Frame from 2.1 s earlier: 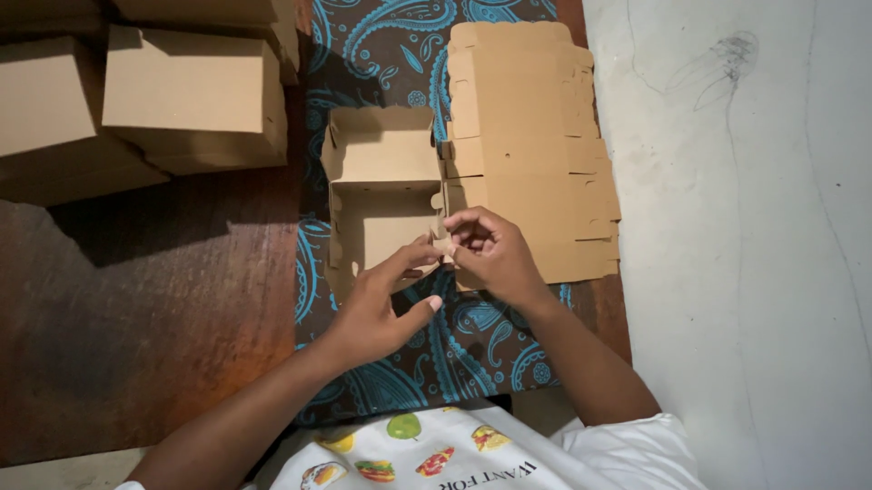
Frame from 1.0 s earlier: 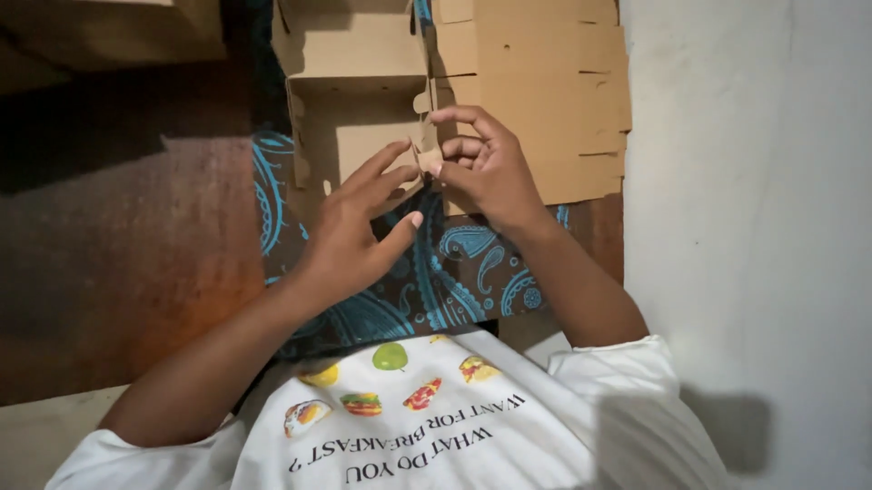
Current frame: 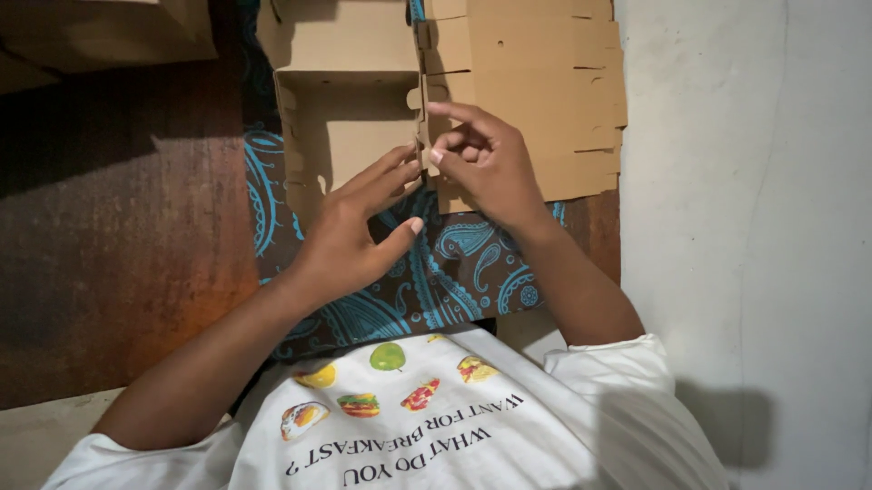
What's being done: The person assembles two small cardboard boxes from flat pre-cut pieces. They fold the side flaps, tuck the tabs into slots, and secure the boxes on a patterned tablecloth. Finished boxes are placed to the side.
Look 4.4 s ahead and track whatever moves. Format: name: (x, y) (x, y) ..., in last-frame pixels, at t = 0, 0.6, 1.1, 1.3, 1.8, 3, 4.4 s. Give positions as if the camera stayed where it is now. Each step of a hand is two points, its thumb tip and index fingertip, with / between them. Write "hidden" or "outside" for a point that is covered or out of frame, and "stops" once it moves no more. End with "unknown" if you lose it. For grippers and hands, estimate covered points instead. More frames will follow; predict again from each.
small brown cardboard box with hinged lid: (350, 90) (348, 93) (351, 90) (346, 82) (337, 64) (326, 55) (336, 53)
left hand: (421, 225)/(418, 161) (415, 229)/(421, 156) (302, 146)/(280, 162) (287, 143)/(279, 154) (268, 123)/(258, 130) (300, 137)/(285, 127) (303, 140)/(299, 132)
right hand: (433, 156)/(435, 104) (406, 169)/(405, 155) (314, 230)/(350, 194) (300, 183)/(320, 206) (302, 172)/(323, 169) (296, 155)/(298, 151) (310, 175)/(294, 156)

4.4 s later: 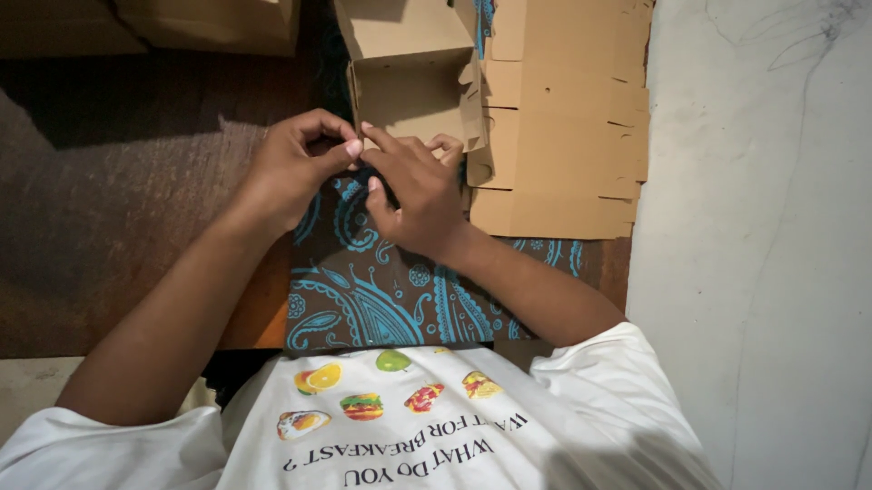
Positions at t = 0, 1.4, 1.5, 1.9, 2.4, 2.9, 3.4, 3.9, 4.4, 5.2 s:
small brown cardboard box with hinged lid: (413, 71) (418, 71) (418, 71) (421, 70) (410, 81) (416, 83) (429, 91) (422, 113) (413, 109) (411, 116)
left hand: (360, 142)/(357, 135) (363, 137)/(361, 137) (359, 133)/(358, 132) (366, 138)/(361, 126) (356, 139)/(339, 131) (364, 52)/(360, 31) (354, 85)/(373, 9) (336, 98)/(368, 35) (327, 130)/(375, 70) (367, 175)/(377, 117)
right hand: (371, 174)/(361, 155) (368, 158)/(368, 158) (374, 161)/(370, 157) (399, 177)/(368, 160) (383, 191)/(362, 166) (480, 26)/(482, 12) (505, 103)/(523, 19) (499, 152)/(529, 79) (490, 158)/(466, 125) (451, 193)/(454, 171)

